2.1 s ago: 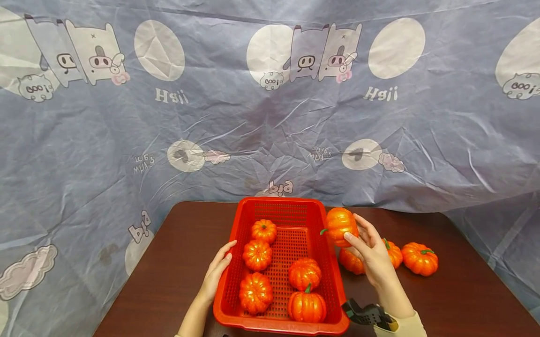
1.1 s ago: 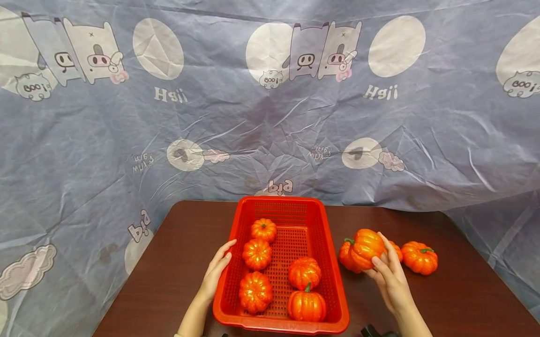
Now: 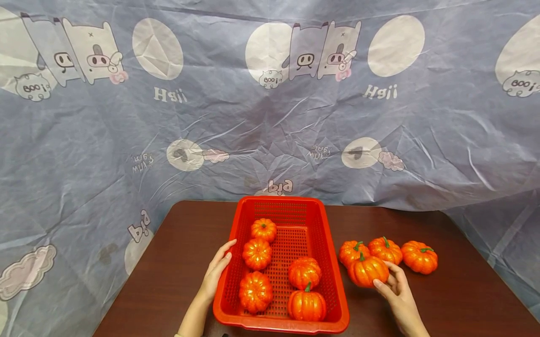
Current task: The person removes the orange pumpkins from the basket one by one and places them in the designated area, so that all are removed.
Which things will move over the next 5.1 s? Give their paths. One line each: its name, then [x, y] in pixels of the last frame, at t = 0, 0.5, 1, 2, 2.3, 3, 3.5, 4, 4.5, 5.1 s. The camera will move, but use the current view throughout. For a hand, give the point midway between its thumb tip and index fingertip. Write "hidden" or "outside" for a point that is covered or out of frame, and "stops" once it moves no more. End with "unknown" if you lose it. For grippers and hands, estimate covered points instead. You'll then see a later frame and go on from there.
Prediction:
small orange pumpkin: [369, 271] [368, 279] [367, 285] stops
right hand: [385, 271] [383, 277] [379, 285] [377, 288] [383, 276] [354, 224] [313, 206] [280, 199] [270, 204] [275, 211]

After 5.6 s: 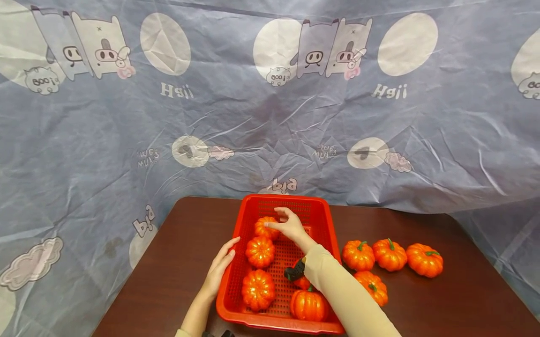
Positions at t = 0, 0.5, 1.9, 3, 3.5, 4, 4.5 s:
small orange pumpkin: [267, 228] [267, 228] [273, 223] [298, 207] [319, 214] [342, 228] [368, 241]
right hand: [276, 217] [275, 224] [283, 219] [312, 203] [334, 210] [359, 225] [386, 240]

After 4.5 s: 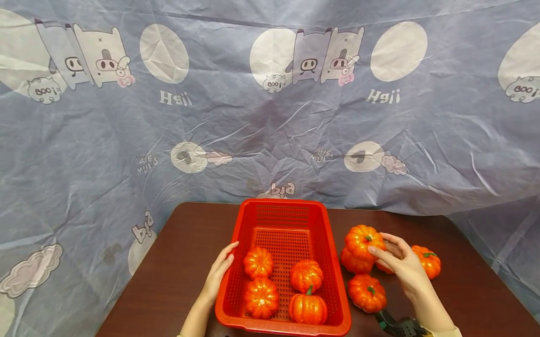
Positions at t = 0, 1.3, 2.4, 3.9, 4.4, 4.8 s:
small orange pumpkin: [364, 242] [406, 288] [402, 290] hidden [402, 289] [402, 289]
right hand: [382, 241] [425, 287] [424, 288] [353, 212] [308, 208] [282, 215]

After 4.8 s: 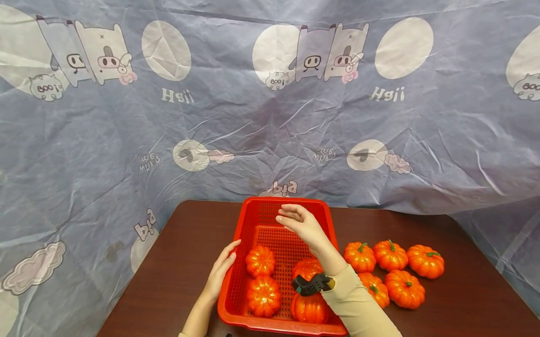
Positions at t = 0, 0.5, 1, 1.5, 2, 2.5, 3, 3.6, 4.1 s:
small orange pumpkin: [261, 261] [261, 261] [261, 261] [261, 262] [259, 263] [260, 265] [263, 260] [271, 240] [298, 228]
right hand: [285, 214] [271, 228] [268, 240] [266, 252] [267, 254] [269, 257] [271, 252] [282, 236] [312, 227]

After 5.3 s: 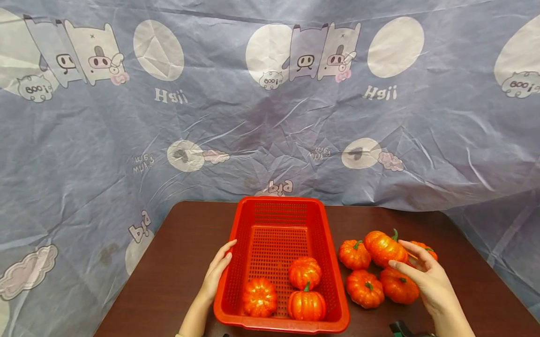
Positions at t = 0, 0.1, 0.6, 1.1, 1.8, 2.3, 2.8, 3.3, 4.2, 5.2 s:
small orange pumpkin: [386, 250] [392, 253] [424, 267] [438, 282] [440, 291] stops
right hand: [400, 250] [408, 255] [440, 272] [455, 282] [453, 293] [458, 296] [458, 293] [464, 279] [387, 227] [302, 221]

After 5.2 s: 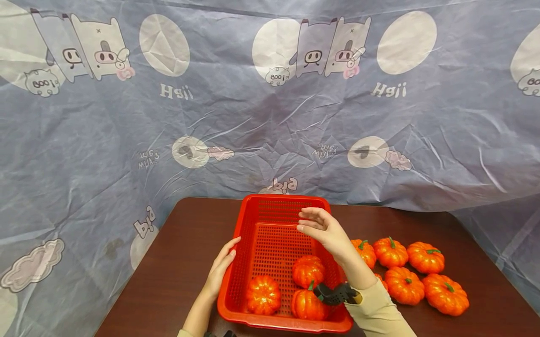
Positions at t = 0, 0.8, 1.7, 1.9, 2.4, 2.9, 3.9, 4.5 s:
small orange pumpkin: [263, 295] [263, 295] [263, 295] [263, 295] [264, 295] [265, 295] [292, 230] [329, 216]
right hand: [306, 220] [274, 241] [265, 274] [265, 279] [267, 283] [268, 285] [304, 224] [341, 210]

